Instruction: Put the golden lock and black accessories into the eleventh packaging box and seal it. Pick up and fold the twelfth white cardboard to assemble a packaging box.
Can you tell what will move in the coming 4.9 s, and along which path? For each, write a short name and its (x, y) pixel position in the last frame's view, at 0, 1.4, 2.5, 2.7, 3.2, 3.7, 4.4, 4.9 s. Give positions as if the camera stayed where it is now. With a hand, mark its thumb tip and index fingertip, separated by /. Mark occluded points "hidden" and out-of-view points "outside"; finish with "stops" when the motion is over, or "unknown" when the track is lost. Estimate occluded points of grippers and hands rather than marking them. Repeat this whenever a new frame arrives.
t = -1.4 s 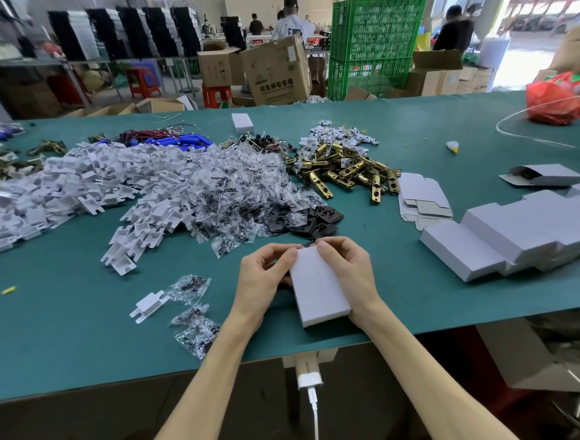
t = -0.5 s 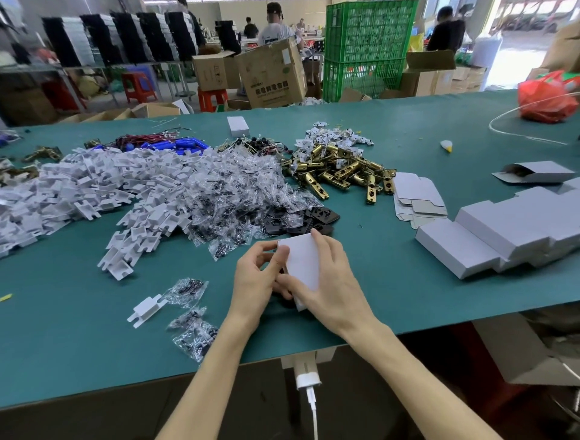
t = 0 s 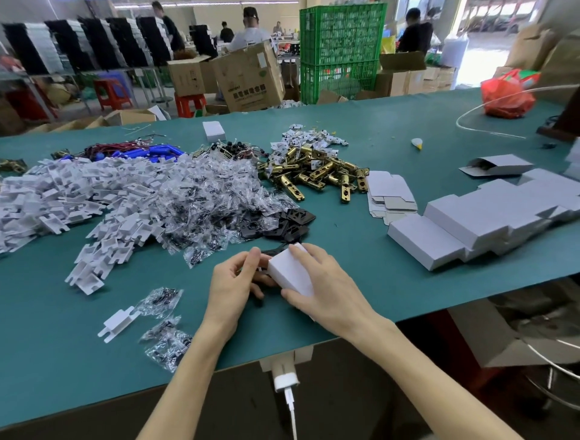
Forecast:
closed white cardboard box: (292, 274) (430, 220) (403, 208) stops
white folding carton with flaps: (391, 192) (391, 192) (391, 183) (383, 183) (386, 184) (383, 182) (251, 204) (232, 239)
left hand: (258, 248)/(273, 260) (256, 252)/(273, 269) (259, 248)/(275, 264) (258, 247)/(275, 263) (259, 248)/(276, 267) (259, 248)/(276, 264) (236, 237)/(257, 239) (224, 232)/(253, 238)
right hand: (284, 288)/(291, 241) (403, 228)/(395, 198) (384, 202)/(383, 203) (389, 203)/(387, 195) (362, 199)/(384, 199) (379, 193)/(378, 190) (284, 218)/(285, 229) (265, 262)/(254, 241)

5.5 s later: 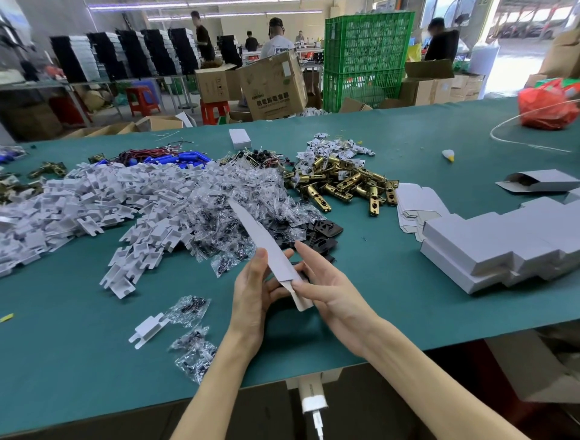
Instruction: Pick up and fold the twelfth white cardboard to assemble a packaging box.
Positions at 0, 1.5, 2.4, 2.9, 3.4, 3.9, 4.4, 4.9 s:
white folding carton with flaps: (269, 250) (289, 267) (300, 276) (298, 282) (299, 285) (303, 280) (321, 295) (312, 295)
left hand: (267, 247)/(289, 250) (287, 261)/(298, 261) (289, 267)/(297, 265) (283, 265)/(293, 268) (285, 268)/(292, 270) (283, 256)/(294, 247) (299, 267)/(285, 243) (294, 263)/(287, 237)
right hand: (290, 288)/(293, 246) (286, 278)/(301, 236) (317, 267)/(310, 258) (317, 267)/(307, 264) (318, 268)/(321, 245) (315, 264)/(308, 245) (334, 255)/(308, 263) (331, 256)/(333, 233)

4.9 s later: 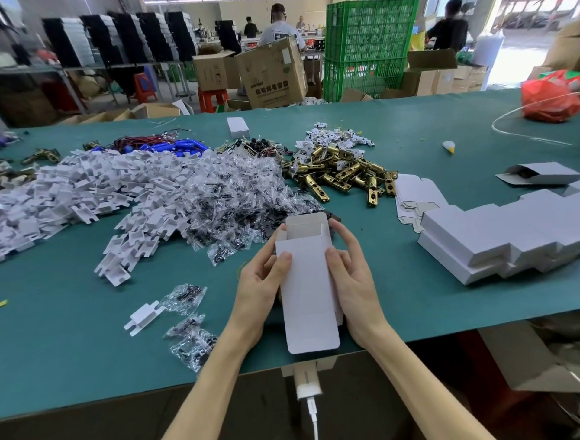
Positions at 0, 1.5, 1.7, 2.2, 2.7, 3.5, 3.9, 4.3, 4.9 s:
white folding carton with flaps: (308, 284) (311, 316) (310, 319) (312, 321) (311, 330) (314, 323) (313, 322) (314, 322) (318, 314)
left hand: (290, 253)/(284, 226) (286, 250)/(293, 264) (282, 254)/(290, 263) (289, 268)/(297, 258) (294, 266)/(294, 261) (292, 268)/(294, 260) (294, 267)/(295, 260) (293, 267)/(295, 262) (287, 261)/(301, 259)
right hand: (328, 245)/(330, 222) (307, 266)/(304, 253) (304, 269)/(301, 255) (306, 272)/(298, 254) (296, 281)/(291, 254) (302, 275)/(307, 271) (306, 272)/(307, 268) (310, 270)/(307, 269) (322, 264)/(320, 262)

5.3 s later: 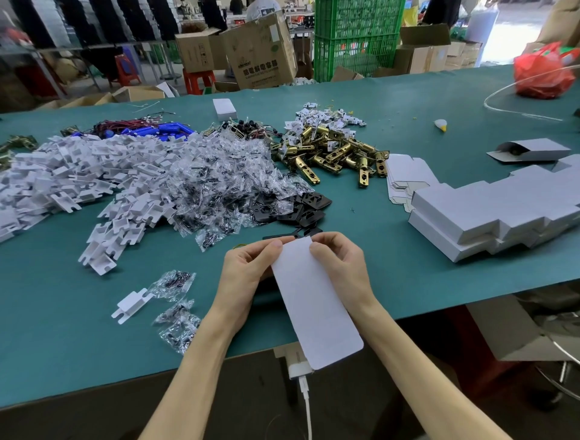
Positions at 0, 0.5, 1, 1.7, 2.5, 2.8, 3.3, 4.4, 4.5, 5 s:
white folding carton with flaps: (312, 296) (312, 297) (319, 286) (321, 284) (315, 288) (315, 291) (325, 272) (273, 231) (274, 231) (282, 233)
left hand: (280, 243)/(292, 241) (281, 245)/(286, 247) (281, 238)/(296, 231) (282, 236)/(289, 240) (284, 240)/(301, 238) (283, 240)/(298, 238) (300, 246)/(302, 221) (266, 235)/(274, 235) (267, 236)/(273, 235) (274, 234)/(277, 238)
right hand: (313, 246)/(310, 245) (312, 248)/(312, 246) (324, 241)/(314, 233) (318, 242)/(304, 241) (316, 237)/(315, 244) (314, 237)/(313, 244) (328, 230)/(312, 237) (291, 242)/(295, 241) (301, 227)/(304, 226) (302, 179)/(301, 188)

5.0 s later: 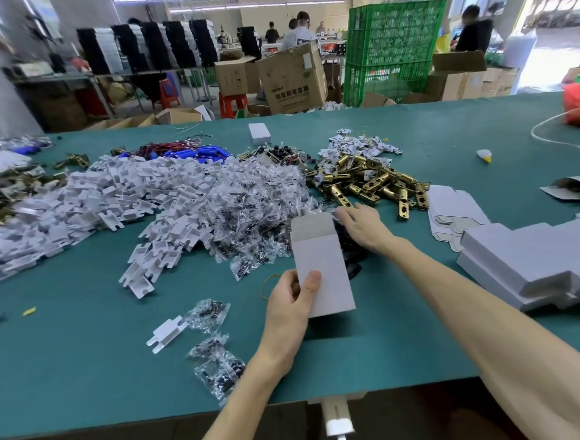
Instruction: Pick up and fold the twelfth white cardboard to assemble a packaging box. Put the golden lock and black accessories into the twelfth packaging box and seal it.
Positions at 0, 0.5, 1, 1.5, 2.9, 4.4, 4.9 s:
white folding carton with flaps: (323, 269) (327, 273) (326, 273) (326, 272) (327, 282) (314, 269) (319, 271)
golden lock latch: (340, 196) (339, 199) (339, 200) (362, 209) hidden hidden hidden
left hand: (314, 270)/(315, 274) (319, 274)/(319, 277) (319, 273)/(318, 277) (320, 274)/(318, 276) (321, 287)/(315, 277) (308, 278)/(304, 269) (313, 280)/(308, 273)
right hand: (340, 210)/(337, 218) (340, 206)/(346, 226) (350, 209)/(339, 208) (379, 195)/(369, 197) (304, 246)/(320, 261) (352, 262)/(348, 251) (354, 268)/(353, 257)

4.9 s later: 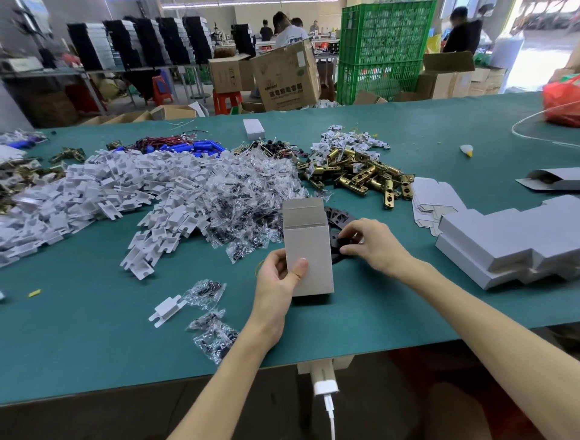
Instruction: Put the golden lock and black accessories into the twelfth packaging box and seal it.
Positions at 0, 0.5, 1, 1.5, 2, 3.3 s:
white folding carton with flaps: (308, 252) (308, 236) (310, 251) stops
white plastic bracket: (167, 310) (167, 310) (167, 262) (317, 210) hidden hidden
right hand: (341, 251)/(341, 241) (202, 230)/(206, 221) (158, 271)/(170, 259) (304, 211)/(317, 197) (300, 219)/(303, 212) (346, 169)/(344, 164)

